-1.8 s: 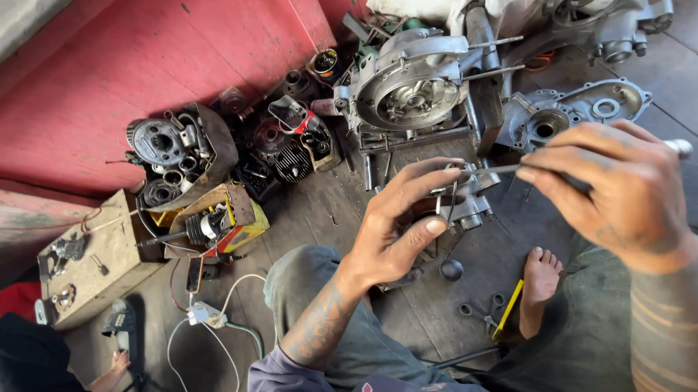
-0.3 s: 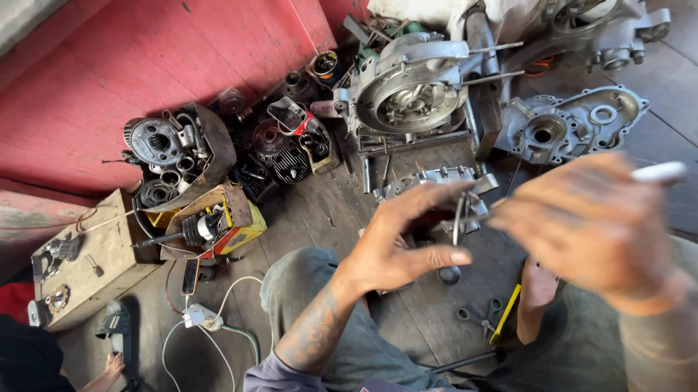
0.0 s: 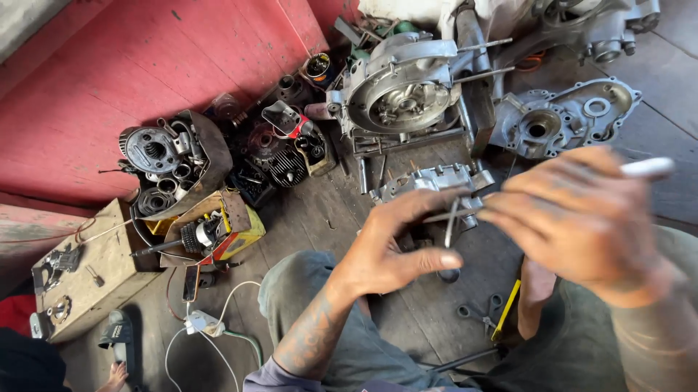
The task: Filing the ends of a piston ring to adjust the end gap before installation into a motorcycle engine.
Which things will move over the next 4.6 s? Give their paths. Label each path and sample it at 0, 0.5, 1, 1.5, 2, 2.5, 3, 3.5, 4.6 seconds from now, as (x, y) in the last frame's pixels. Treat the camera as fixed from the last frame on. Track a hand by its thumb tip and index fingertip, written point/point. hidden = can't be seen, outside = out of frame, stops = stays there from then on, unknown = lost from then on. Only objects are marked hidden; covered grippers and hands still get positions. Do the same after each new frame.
metal piston ring: (452, 222) (444, 222) (436, 212) (435, 210) (451, 223) (450, 221) (455, 223) (446, 220) (441, 218)
metal file with white handle: (551, 192) (596, 171) (607, 162) (592, 156) (544, 181) (541, 178) (539, 200) (536, 201) (536, 211)
left hand: (458, 262)/(464, 194) (440, 227)/(458, 201) (434, 224)/(452, 186) (441, 238)/(442, 178) (461, 262)/(459, 188) (456, 260)/(455, 190) (460, 261)/(462, 190) (449, 256)/(451, 190) (442, 254)/(448, 188)
right hand: (477, 206)/(491, 208) (498, 191)/(512, 197) (536, 167)/(550, 159) (508, 164)/(521, 168) (478, 195)/(483, 193) (478, 188)/(488, 190) (478, 208)/(481, 218) (477, 217)/(476, 215) (464, 223)/(471, 226)

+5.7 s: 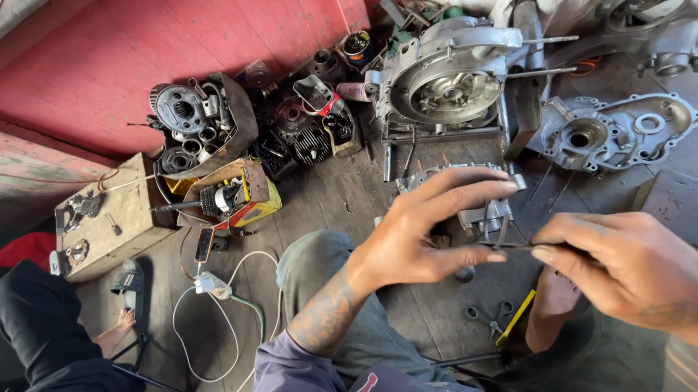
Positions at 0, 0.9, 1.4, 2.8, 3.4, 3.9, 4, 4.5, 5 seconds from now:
metal piston ring: (496, 223) (503, 235) (514, 241) (503, 237) (502, 233) (475, 213) (489, 220) (492, 233) (493, 229)
metal file with white handle: (589, 248) (602, 264) (585, 266) (601, 266) (596, 264) (578, 245) (576, 255) (578, 259) (609, 243)
left hand: (502, 262)/(511, 189) (499, 273)/(522, 210) (510, 280)/(534, 218) (496, 277)/(509, 199) (493, 276)/(508, 197) (473, 255)/(484, 181) (489, 255)/(502, 185) (491, 274)/(504, 199) (496, 269)/(504, 195)
right hand: (540, 256)/(538, 253) (556, 256)/(550, 264) (534, 260)/(541, 277) (548, 266)/(539, 270) (553, 269)/(539, 256) (530, 244)/(520, 229) (524, 259)/(514, 242) (535, 277)/(513, 255) (533, 256)/(520, 244)

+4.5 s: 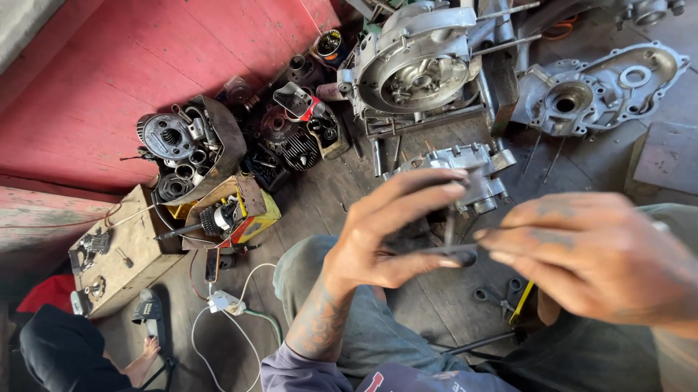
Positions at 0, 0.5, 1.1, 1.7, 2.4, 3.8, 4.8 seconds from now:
metal piston ring: (449, 224) (450, 220) (461, 217) (461, 209) (443, 207) (448, 217) (457, 216)
metal file with white handle: (545, 237) (576, 216) (546, 217) (569, 192) (570, 175) (569, 182) (596, 193)
left hand: (453, 265)/(456, 189) (458, 260)/(456, 184) (473, 255)/(475, 183) (466, 243)/(465, 179) (444, 230)/(457, 181) (431, 219)/(465, 202) (450, 219)/(476, 203)
right hand: (506, 260)/(482, 241) (504, 239)/(491, 229) (483, 220)/(474, 221) (489, 186)/(505, 196) (515, 178)/(513, 183) (513, 188)/(513, 185) (506, 218)/(520, 210)

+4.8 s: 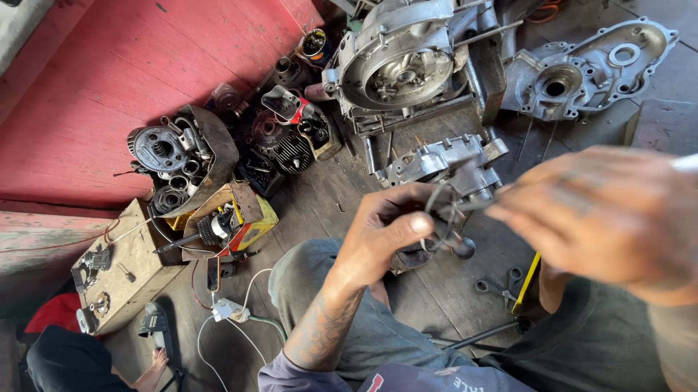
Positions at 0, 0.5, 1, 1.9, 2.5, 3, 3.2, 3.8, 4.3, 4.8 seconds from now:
metal piston ring: (438, 217) (428, 209) (426, 217) (428, 232) (423, 220) (419, 232) (420, 243) (422, 244) (454, 249) (456, 236)
metal file with white handle: (578, 185) (610, 138) (604, 147) (592, 134) (612, 133) (600, 151) (596, 150) (548, 157) (534, 201) (534, 203)
left hand: (429, 222)/(459, 202) (416, 216)/(437, 193) (411, 218)/(442, 197) (413, 240)/(452, 211) (406, 219)/(443, 198) (383, 233)/(454, 213) (375, 252)/(458, 211) (373, 255)/(458, 206) (420, 264)/(477, 212) (425, 250)/(473, 205)
right hand: (489, 215)/(503, 206) (517, 147)/(546, 140) (513, 172)/(516, 169) (524, 147)/(541, 145) (529, 141)/(545, 143) (543, 151)/(554, 140) (556, 142)/(554, 135) (548, 146)/(540, 142) (473, 231)/(482, 200) (480, 210)/(486, 202)

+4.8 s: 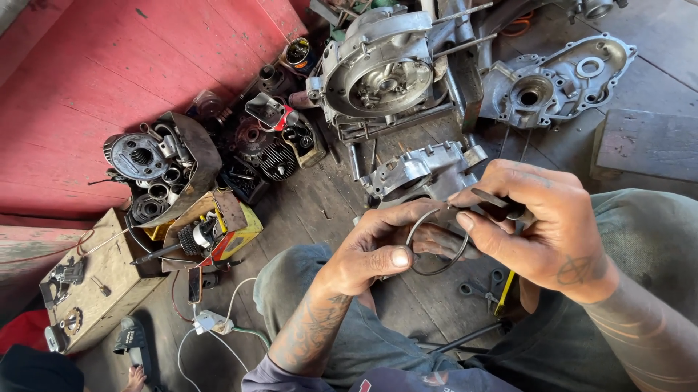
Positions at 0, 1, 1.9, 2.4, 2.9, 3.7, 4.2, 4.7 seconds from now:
metal piston ring: (437, 241) (432, 225) (431, 203) (430, 209) (434, 215) (433, 222) (426, 212) (428, 217)
metal file with white handle: (509, 208) (487, 217) (524, 190) (534, 183) (521, 203) (528, 204) (531, 202) (522, 212)
left hand: (408, 256)/(453, 211) (399, 197)/(429, 227) (447, 241)/(426, 163) (443, 242)/(437, 168) (444, 258)/(438, 174) (446, 263)/(434, 178) (440, 248)/(431, 170) (436, 252)/(442, 176)
right hand: (460, 215)/(464, 207) (465, 237)/(464, 240) (472, 210)/(472, 198) (477, 194)/(484, 184) (468, 222)/(477, 210) (470, 222)/(481, 211) (473, 219)/(480, 208) (457, 238)/(464, 224)

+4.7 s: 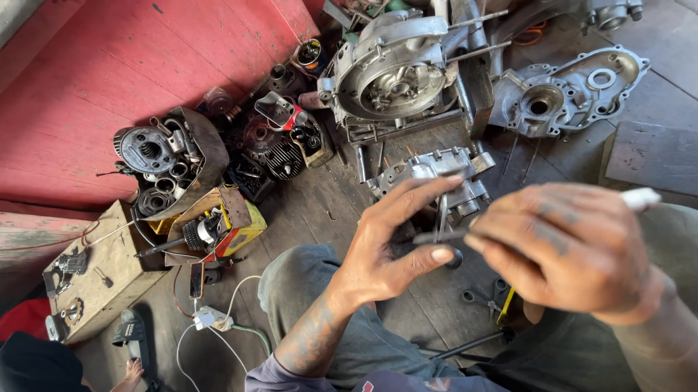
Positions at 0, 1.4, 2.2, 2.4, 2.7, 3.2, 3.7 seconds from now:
metal piston ring: (442, 219) (453, 214) (450, 211) (450, 208) (453, 207) (463, 219) (514, 222)
metal file with white handle: (537, 218) (531, 208) (538, 208) (543, 197) (530, 211) (542, 223) (597, 239)
left hand: (450, 254)/(456, 179) (467, 256)/(462, 169) (461, 251)/(460, 170) (462, 246)/(461, 169) (455, 238)/(463, 172) (477, 254)/(485, 181) (523, 253)/(523, 175)
right hand: (470, 241)/(478, 227) (474, 215)/(483, 207) (478, 220)/(484, 212) (485, 203)/(490, 198) (471, 220)/(479, 216) (489, 222)/(496, 219) (545, 229)/(544, 233)

